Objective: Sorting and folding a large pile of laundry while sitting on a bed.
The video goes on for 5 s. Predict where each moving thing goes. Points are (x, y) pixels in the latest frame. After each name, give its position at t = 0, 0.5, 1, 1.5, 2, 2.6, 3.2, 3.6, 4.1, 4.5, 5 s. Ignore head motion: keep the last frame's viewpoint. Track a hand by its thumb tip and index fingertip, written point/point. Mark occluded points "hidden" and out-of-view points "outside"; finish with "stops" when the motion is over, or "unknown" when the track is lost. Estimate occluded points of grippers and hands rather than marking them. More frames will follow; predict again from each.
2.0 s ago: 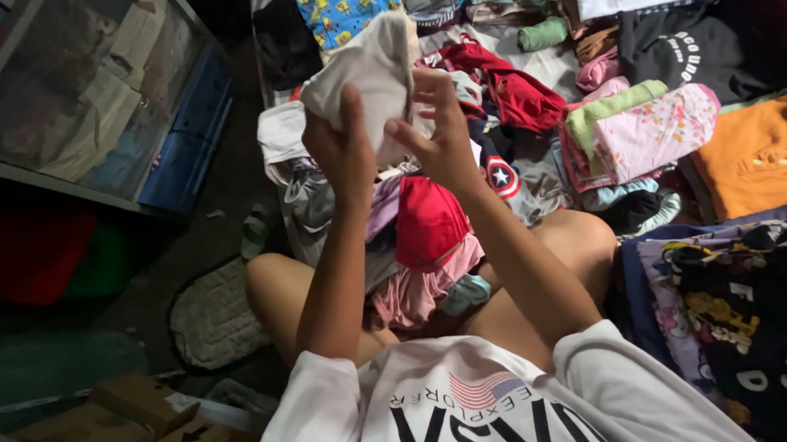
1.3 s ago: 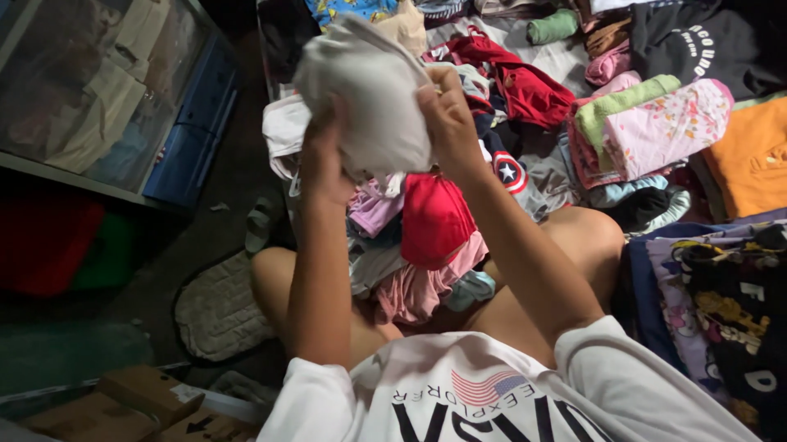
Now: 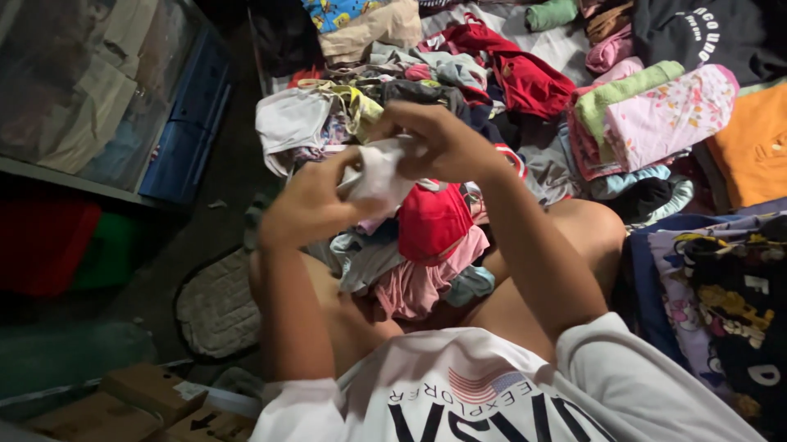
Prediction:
white bra: (379, 174) (351, 146) (362, 173) (365, 181) (411, 217) (408, 180) (438, 228) (438, 237) (440, 239) (442, 212) (497, 154)
bright red bra: (433, 222) (433, 222) (433, 222) (433, 222) (433, 222) (433, 222) (431, 215) (430, 211) (429, 208) (428, 175) (523, 83)
left hand: (388, 199)/(377, 167) (340, 151)/(298, 113) (304, 181)/(309, 163) (351, 197)/(336, 179) (416, 238)/(425, 204) (377, 184)/(371, 161) (403, 209)/(404, 218) (419, 219)/(413, 206) (445, 264)/(419, 205) (443, 249)/(425, 191) (470, 136)/(449, 138)
right hand: (405, 181)/(382, 153) (403, 151)/(382, 147) (387, 176)/(396, 113) (404, 193)/(395, 143) (415, 158)/(382, 152) (437, 187)/(428, 124) (453, 205)/(483, 170) (452, 228)/(446, 197) (462, 242)/(454, 205) (462, 216)/(460, 177) (509, 184)/(494, 141)

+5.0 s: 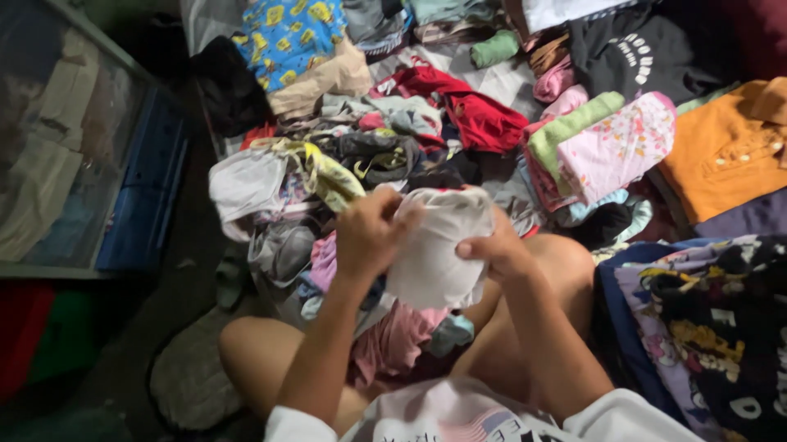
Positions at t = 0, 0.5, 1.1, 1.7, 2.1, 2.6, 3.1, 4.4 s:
white bra: (439, 249) (503, 19) (413, 54) (421, 64) stops
bright red bra: (450, 189) hidden hidden (417, 102) stops
dark red bra: (473, 113) (473, 113) (453, 138) (477, 143) (459, 154) (456, 109) (416, 169) (370, 170)
left hand: (418, 208)/(398, 209) (444, 142)/(438, 109) (453, 152)/(438, 154) (441, 153)/(438, 147) (432, 131)/(429, 123) (425, 167)/(415, 158) (390, 161)/(393, 142) (322, 176)/(303, 172)
right hand: (462, 254)/(443, 205) (521, 85)/(565, 38) (419, 61)/(418, 61) (437, 78)/(458, 104) (458, 129)/(463, 106) (488, 83)/(493, 82) (421, 130)/(417, 121) (393, 193)/(384, 166)

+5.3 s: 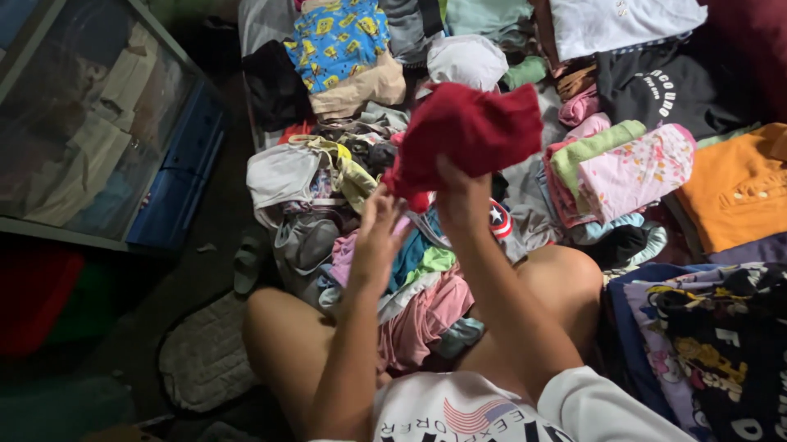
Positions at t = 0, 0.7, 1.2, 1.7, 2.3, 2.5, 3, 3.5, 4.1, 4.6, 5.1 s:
dark red bra: (465, 133) (386, 200) (446, 211) (428, 221) (433, 198) (455, 199) (470, 128) (478, 53) (465, 67) stops
dark gray bra: (373, 153) (373, 153) (373, 153) (373, 153) (373, 153) (373, 153) (373, 153) (373, 153) (373, 153) (373, 153) (410, 204)
left hand: (379, 199)/(385, 186) (393, 227)/(369, 194) (384, 213)/(379, 199) (412, 225)/(423, 215) (413, 202)/(420, 190) (427, 196)/(440, 185) (433, 141)/(439, 142) (461, 59)/(434, 30) (427, 160)/(418, 141) (397, 207)/(394, 181) (403, 197)/(385, 190)
right hand: (441, 158)/(459, 129) (445, 224)/(477, 175) (441, 224)/(455, 184) (448, 225)/(428, 191) (462, 201)/(465, 164) (492, 201)/(456, 190) (491, 131)/(496, 121) (488, 79)/(495, 78) (497, 110)/(508, 112) (446, 158)/(453, 141) (437, 204)/(440, 204)

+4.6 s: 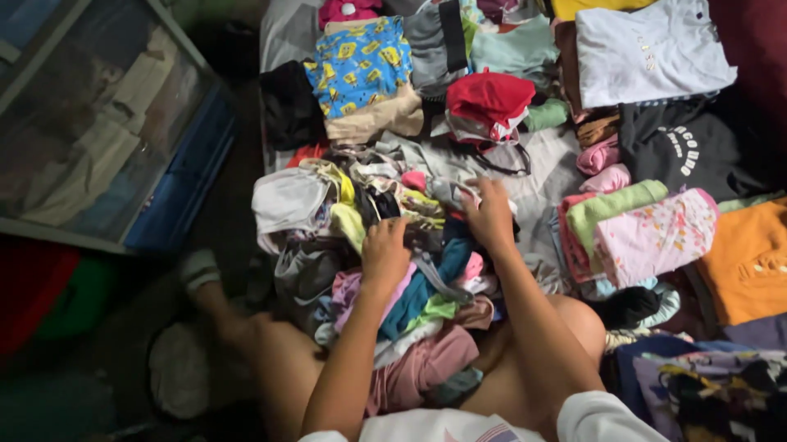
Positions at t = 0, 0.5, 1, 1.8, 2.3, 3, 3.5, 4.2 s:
dark gray bra: (422, 238) (421, 246) (442, 305) (454, 319) (464, 303) (463, 297) (460, 283) (502, 276)
left hand: (404, 246)/(404, 219) (412, 252)/(395, 244) (444, 322)/(458, 304) (444, 358)/(444, 315) (445, 323)/(439, 309) (449, 313)/(445, 304) (435, 320)/(424, 322) (417, 340)/(396, 347)
right hand: (460, 200)/(469, 183) (446, 256)/(450, 255) (469, 262)/(465, 256) (460, 333)/(452, 318) (477, 300)/(481, 267) (487, 282)/(489, 291) (496, 258)/(496, 268) (573, 248)/(564, 242)

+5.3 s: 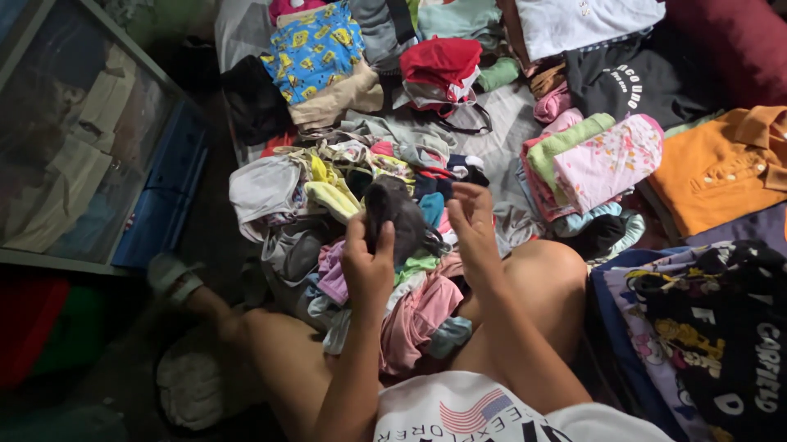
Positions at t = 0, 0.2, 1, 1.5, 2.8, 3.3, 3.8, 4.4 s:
dark gray bra: (393, 219) (431, 240) (399, 239) (432, 236) (477, 136) stops
yellow floral bra: (384, 168) (384, 168) (384, 168) (384, 168) (375, 179) (379, 173) (368, 234) (377, 293)
left hand: (391, 223)/(383, 213) (417, 242)/(412, 215) (371, 229)/(378, 234) (402, 224)/(411, 239) (378, 176)/(372, 179) (354, 178)/(355, 169) (336, 244)/(321, 232) (374, 268)/(383, 260)
right hand: (450, 203)/(453, 191) (479, 208)/(437, 204) (456, 240)/(445, 232) (448, 238)/(427, 225) (417, 167)/(420, 154) (407, 195)/(396, 170) (396, 222)/(396, 228) (365, 247)/(377, 244)

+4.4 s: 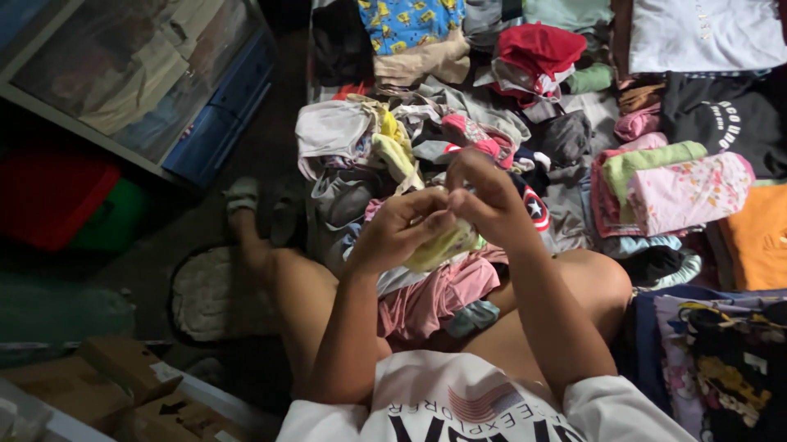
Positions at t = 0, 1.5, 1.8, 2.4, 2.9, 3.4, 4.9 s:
yellow floral bra: (440, 243) (464, 206) (495, 201) (494, 221) (528, 204) (522, 213) (470, 162)
left hand: (447, 217)/(455, 214) (453, 192)/(444, 204) (475, 220)/(470, 208) (466, 216)/(460, 234) (470, 211)/(482, 204) (453, 241)/(465, 198) (461, 159)/(462, 176)
right hand: (446, 194)/(455, 196) (484, 194)/(483, 194) (533, 176)/(522, 175) (532, 170)/(508, 165) (587, 179)/(560, 156) (573, 193)/(560, 176) (541, 199)/(540, 198)

